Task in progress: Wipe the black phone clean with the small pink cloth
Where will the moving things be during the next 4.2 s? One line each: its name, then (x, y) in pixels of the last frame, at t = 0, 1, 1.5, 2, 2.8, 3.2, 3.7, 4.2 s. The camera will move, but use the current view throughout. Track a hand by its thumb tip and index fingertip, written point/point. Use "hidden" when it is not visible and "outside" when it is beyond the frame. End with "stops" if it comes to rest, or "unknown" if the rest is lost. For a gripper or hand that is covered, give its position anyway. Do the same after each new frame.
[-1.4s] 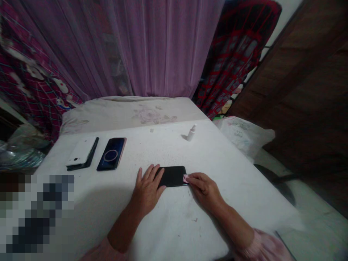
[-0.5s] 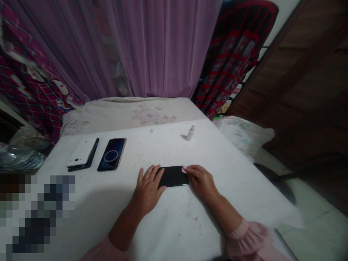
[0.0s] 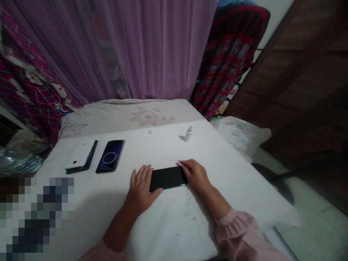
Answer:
black phone: (168, 178) (173, 180) (174, 180) (173, 179) (181, 173) (179, 173) (176, 171) (175, 178)
small pink cloth: (179, 164) (178, 161) (181, 174) (171, 159) (197, 166) (195, 176) (194, 173) (188, 162)
left hand: (159, 187)/(153, 169) (164, 198)/(162, 187) (174, 196)/(175, 182) (173, 192)/(176, 182) (179, 182)/(179, 164) (178, 179)/(175, 165) (176, 178)/(170, 166) (176, 200)/(176, 181)
right hand: (181, 164)/(178, 163) (179, 162)/(177, 160) (183, 174)/(179, 173) (173, 160)/(170, 159) (198, 166)/(195, 165) (197, 175)/(193, 176) (194, 174)/(190, 174) (189, 161)/(187, 161)

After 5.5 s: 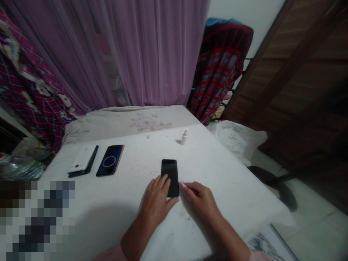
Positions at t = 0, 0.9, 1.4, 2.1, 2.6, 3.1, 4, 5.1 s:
black phone: (170, 178) (161, 182) (161, 183) (162, 183) (162, 183) (162, 183) (161, 184) (163, 190)
small pink cloth: (184, 186) (173, 185) (174, 187) (175, 188) (175, 183) (173, 175) (162, 175) (176, 184)
left hand: (176, 197)/(171, 179) (164, 192)/(168, 183) (164, 190)/(168, 182) (165, 191)/(168, 183) (164, 190)/(168, 182) (164, 191)/(168, 182) (162, 191)/(152, 171) (161, 209)/(162, 178)
right hand: (184, 185)/(180, 184) (178, 186)/(171, 184) (178, 187)/(172, 187) (179, 190)/(173, 190) (177, 185)/(172, 185) (177, 175)/(172, 175) (165, 176)/(162, 176) (179, 184)/(176, 184)

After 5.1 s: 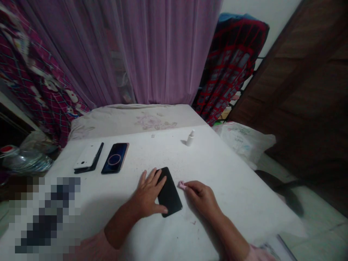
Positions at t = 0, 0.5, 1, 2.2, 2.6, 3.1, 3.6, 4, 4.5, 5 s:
black phone: (167, 191) (164, 190) (157, 188) (163, 182) stops
small pink cloth: (182, 186) (169, 177) (177, 172) (173, 175) (173, 175) (176, 184) (179, 173) (157, 169) (164, 169) (148, 168)
left hand: (166, 210)/(167, 179) (170, 208)/(163, 185) (146, 206)/(154, 187) (163, 189)/(160, 172) (163, 188)/(160, 171) (163, 187)/(160, 170) (158, 186)/(161, 178) (155, 187)/(161, 180) stops
right hand: (185, 186)/(182, 186) (172, 180)/(168, 179) (180, 172)/(177, 171) (177, 178)/(171, 176) (177, 175)/(171, 174) (179, 185)/(173, 184) (180, 173)/(177, 173) (160, 168)/(155, 169) (167, 169)/(161, 170) (150, 167)/(145, 167)

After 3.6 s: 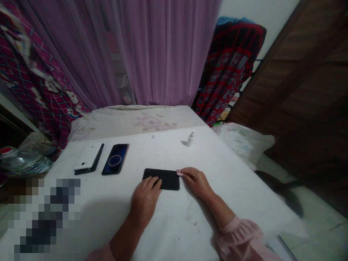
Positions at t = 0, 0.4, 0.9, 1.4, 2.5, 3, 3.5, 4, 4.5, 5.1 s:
black phone: (162, 179) (161, 179) (161, 180) (163, 181) (151, 171) (157, 171) (161, 176) (162, 176) (163, 175) (167, 188)
small pink cloth: (179, 173) (158, 170) (165, 170) (148, 168) (188, 169) (182, 174) (175, 176) (176, 175) (173, 168) (180, 177)
left hand: (158, 187)/(162, 179) (156, 187)/(162, 181) (155, 187)/(162, 181) (156, 188)/(163, 182) (154, 174)/(143, 163) (156, 179)/(155, 159) (160, 183)/(156, 169) (161, 183)/(154, 169) (161, 182)/(154, 168) (162, 197)/(167, 189)
right hand: (181, 174)/(177, 173) (161, 169)/(156, 170) (167, 170)/(162, 170) (151, 168)/(146, 168) (190, 170)/(188, 168) (184, 174)/(181, 172) (177, 177)/(175, 177) (177, 175)/(175, 175) (174, 169)/(173, 168) (183, 178)/(179, 176)

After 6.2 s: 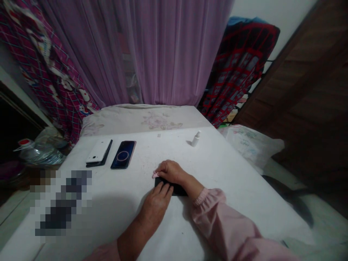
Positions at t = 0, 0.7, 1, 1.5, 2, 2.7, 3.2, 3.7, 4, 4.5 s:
black phone: (173, 186) (174, 186) (174, 185) (175, 183) (175, 183) (175, 182) (177, 178) (177, 184) (177, 180) (178, 178)
small pink cloth: (156, 174) (171, 175) (189, 176) (186, 183) (184, 171) (185, 181) (186, 161) (181, 162) (177, 168) (177, 161)
left hand: (163, 194)/(172, 187) (161, 194)/(172, 187) (162, 194)/(173, 187) (166, 190)/(174, 185) (168, 189)/(174, 184) (169, 189)/(174, 183) (171, 187)/(174, 179) (167, 200)/(174, 188) (174, 195)/(177, 190) (173, 195)/(178, 190)
right hand: (158, 173)/(154, 175) (173, 174)/(169, 175) (189, 176)/(185, 174) (188, 185)/(183, 184) (187, 173)/(182, 173) (188, 184)/(183, 183) (188, 161)/(185, 160) (182, 163)/(179, 163) (179, 171)/(176, 170) (178, 161)/(175, 163)

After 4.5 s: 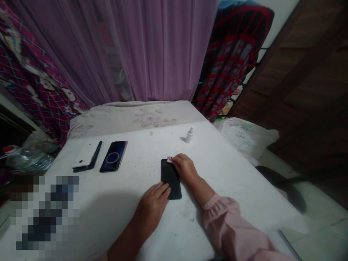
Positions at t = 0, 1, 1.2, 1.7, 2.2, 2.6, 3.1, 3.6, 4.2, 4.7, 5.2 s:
black phone: (171, 178) (169, 178) (170, 179) (170, 178) (170, 179) (164, 170) (165, 170) (167, 173) stops
small pink cloth: (170, 159) (163, 184) (162, 166) (178, 179) (191, 169) (193, 170) (192, 162) (179, 158) (173, 158) stops
left hand: (166, 196)/(171, 190) (166, 197)/(170, 195) (166, 197)/(170, 195) (165, 197)/(169, 196) (169, 171)/(178, 172) (152, 177)/(157, 163) (161, 175)/(156, 164) (158, 172)/(160, 167) (168, 184)/(162, 168) (168, 184)/(163, 167) (164, 183)/(162, 166)
right hand: (170, 160)/(168, 162) (165, 185)/(162, 187) (164, 166)/(162, 168) (182, 183)/(176, 181) (194, 172)/(191, 170) (194, 172)/(192, 170) (193, 158)/(189, 156) (182, 160)/(180, 153) (175, 158)/(172, 157) (173, 159)/(170, 157) (176, 157)/(173, 155)

